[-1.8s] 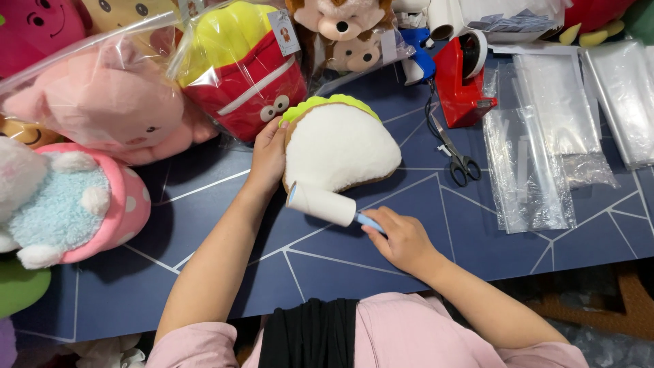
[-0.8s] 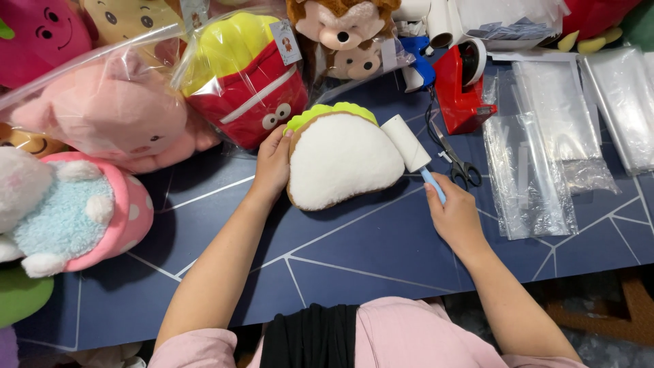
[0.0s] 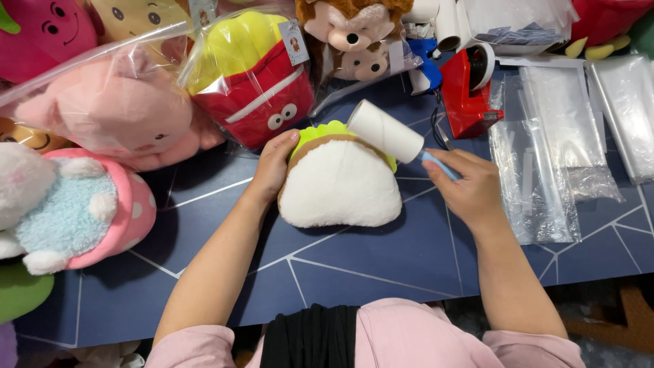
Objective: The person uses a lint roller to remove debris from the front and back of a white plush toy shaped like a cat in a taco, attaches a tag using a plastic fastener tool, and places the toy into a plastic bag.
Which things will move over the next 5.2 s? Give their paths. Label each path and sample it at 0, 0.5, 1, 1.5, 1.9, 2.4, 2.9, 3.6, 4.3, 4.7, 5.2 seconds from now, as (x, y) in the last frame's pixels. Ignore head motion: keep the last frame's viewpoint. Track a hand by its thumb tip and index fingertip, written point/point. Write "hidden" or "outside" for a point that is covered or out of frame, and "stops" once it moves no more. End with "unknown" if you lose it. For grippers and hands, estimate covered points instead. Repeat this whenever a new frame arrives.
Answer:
white taco plush toy: (340, 178) (338, 183) (336, 181) (336, 180) (343, 174) (340, 164) (332, 162) (339, 160) (334, 148) (342, 159) (340, 163)
lint roller with blue handle: (399, 140) (360, 129) (345, 123) (378, 157) (398, 126) (388, 145) (401, 129) (399, 123) (376, 162) (444, 113) (390, 153)
left hand: (298, 132)/(308, 138) (300, 134)/(310, 140) (296, 132)/(307, 138) (300, 132)/(301, 143) (299, 128)/(302, 143) (293, 138)/(301, 123) (285, 139)/(291, 118) (295, 128)/(303, 123) (297, 126)/(307, 121) stops
right hand: (426, 163)/(424, 157) (391, 143)/(388, 137) (380, 135)/(382, 128) (404, 169)/(402, 169) (423, 146)/(416, 164) (410, 158)/(410, 173) (421, 150)/(418, 159) (419, 147)/(413, 150) (413, 175)/(405, 161) (446, 149)/(431, 151) (410, 169)/(405, 177)

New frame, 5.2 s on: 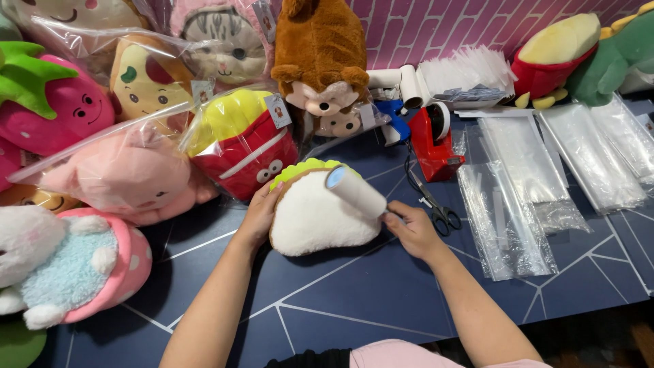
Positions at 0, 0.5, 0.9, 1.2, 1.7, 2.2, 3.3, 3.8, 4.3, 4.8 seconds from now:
white taco plush toy: (322, 211) (324, 210) (316, 209) (321, 205) (324, 197) (319, 205) (319, 205) (321, 216) (322, 207) (315, 213)
lint roller with blue handle: (365, 199) (379, 184) (361, 206) (365, 179) (320, 237) (338, 182) (330, 239) (353, 172) (347, 240) (350, 207)
right hand: (383, 213)/(381, 220) (399, 203)/(401, 213) (381, 211)/(385, 221) (387, 198)/(394, 202) (350, 248)/(360, 242) (361, 203)/(374, 201) (359, 242)/(365, 230) (375, 191)/(384, 191) (372, 246)/(379, 238) (371, 222)/(379, 218)

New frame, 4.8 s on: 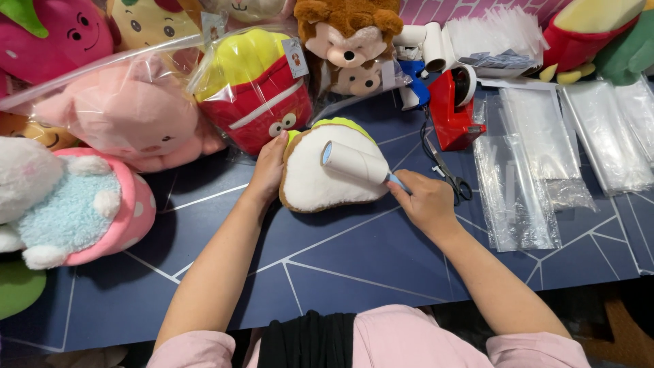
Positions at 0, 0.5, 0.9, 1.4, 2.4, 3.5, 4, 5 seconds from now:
white taco plush toy: (329, 172) (335, 166) (337, 170) (336, 162) (336, 181) (335, 177) (344, 172) (342, 172)
lint roller with blue handle: (366, 168) (391, 198) (395, 162) (368, 189) (334, 146) (371, 170) (398, 148) (445, 117)
left hand: (287, 128)/(302, 138) (288, 130)/(305, 137) (287, 132)/(304, 138) (287, 132)/(302, 141) (289, 133)/(304, 142) (296, 139)/(307, 141) stops
right hand: (388, 184)/(395, 181) (409, 210)/(410, 208) (410, 184)/(414, 192) (392, 198)/(393, 192) (368, 160)/(374, 149) (394, 191)/(400, 183) (414, 173)/(420, 176) (464, 167)/(466, 137)

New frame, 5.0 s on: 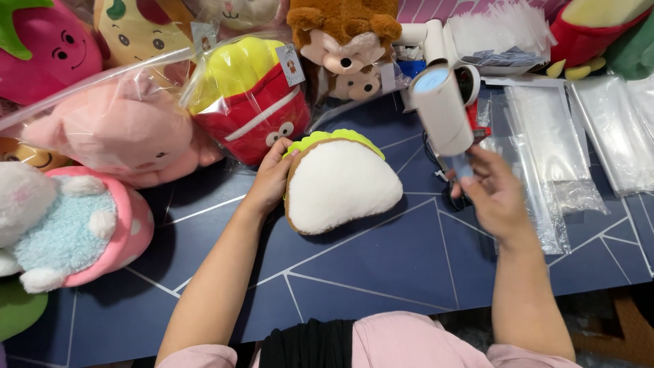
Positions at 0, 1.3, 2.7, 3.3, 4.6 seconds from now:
white taco plush toy: (341, 181) (342, 191) stops
lint roller with blue handle: (448, 125) (503, 63) (447, 81) (400, 102) (395, 100)
right hand: (467, 177)/(469, 146) (536, 101)/(548, 98) (478, 57)/(484, 53) (408, 82)/(409, 78) (390, 89)/(405, 82)

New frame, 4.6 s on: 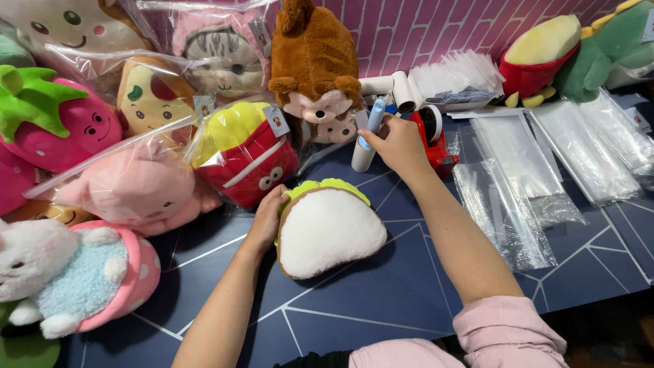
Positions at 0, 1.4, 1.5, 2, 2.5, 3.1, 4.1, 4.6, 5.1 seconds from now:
white taco plush toy: (330, 229) (336, 226) (337, 227) (338, 226) (339, 227) (338, 229) (300, 191) stops
small paper hang tag: hidden hidden hidden hidden hidden hidden (490, 106) (395, 219) (346, 246)
left hand: (286, 196)/(288, 202) (294, 194)/(298, 194) (295, 195)/(299, 196) (296, 196)/(300, 194) (282, 196)/(295, 186) (292, 203)/(292, 192) (250, 184)/(251, 180) (342, 239)/(353, 225) (336, 233)/(365, 240)
right hand: (361, 132)/(374, 126) (399, 208)/(396, 215) (399, 208)/(396, 215) (417, 210)/(414, 216) (471, 110)/(472, 108) (461, 104)/(465, 99) (506, 110)/(513, 109) (409, 207)/(407, 196) (411, 221)/(410, 211)

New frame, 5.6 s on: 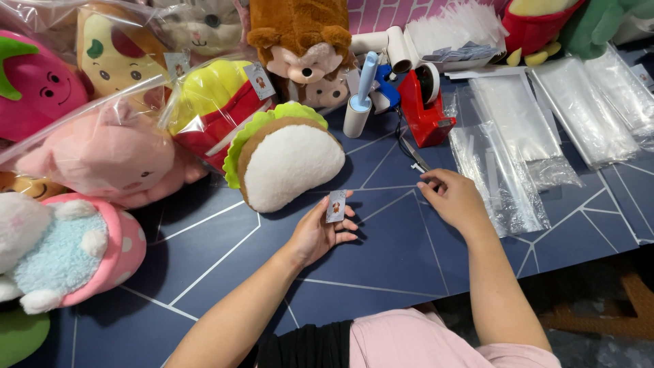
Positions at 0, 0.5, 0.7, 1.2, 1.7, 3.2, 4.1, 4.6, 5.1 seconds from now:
small paper hang tag: (336, 206) (341, 209) (342, 211) (343, 209) (343, 209) (321, 198) (340, 193) (362, 183) (340, 158)
blue tagging gun: (385, 89) (385, 89) (382, 82) (384, 69) (394, 77) (368, 195) (369, 200) (390, 182) (370, 160)
left hand: (326, 198)/(351, 193) (333, 200)/(352, 195) (334, 201)/(352, 196) (337, 200)/(353, 195) (336, 200)/(356, 197) (311, 192)/(326, 184) (336, 207)/(336, 182) (268, 186)/(272, 187) (282, 142)/(282, 139)
right hand: (422, 188)/(422, 180) (411, 126)/(410, 118) (380, 111)/(382, 90) (367, 95)/(380, 81) (387, 95)/(412, 48) (352, 210)/(352, 202) (349, 214)/(352, 201) (369, 188)/(364, 186) (347, 170)/(347, 167)

